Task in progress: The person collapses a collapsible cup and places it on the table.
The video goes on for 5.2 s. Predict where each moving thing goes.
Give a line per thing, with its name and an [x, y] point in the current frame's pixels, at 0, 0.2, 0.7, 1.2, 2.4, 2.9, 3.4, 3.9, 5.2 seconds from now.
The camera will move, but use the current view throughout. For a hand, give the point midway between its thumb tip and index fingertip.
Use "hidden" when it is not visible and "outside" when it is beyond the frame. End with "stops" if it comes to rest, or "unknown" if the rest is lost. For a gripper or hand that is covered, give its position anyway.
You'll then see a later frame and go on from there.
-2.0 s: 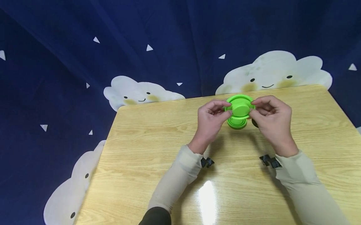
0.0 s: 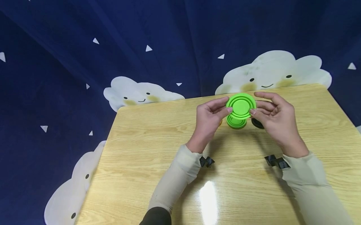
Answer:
green collapsible cup: [241, 106] [241, 106] [242, 107] [243, 107] [244, 103] [247, 104] [255, 104] [268, 106] [289, 114]
left hand: [232, 104] [231, 104] [233, 109] [234, 108] [238, 104] [242, 107] [251, 107] [266, 109] [288, 116]
right hand: [254, 103] [253, 102] [253, 104] [253, 104] [254, 105] [255, 107] [262, 107] [275, 109] [296, 118]

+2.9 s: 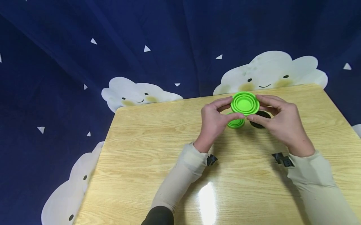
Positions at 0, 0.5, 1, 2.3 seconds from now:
green collapsible cup: [245, 104] [253, 104] [266, 106] [287, 114]
left hand: [240, 107] [249, 107] [264, 109] [285, 115]
right hand: [253, 107] [260, 107] [273, 108] [293, 117]

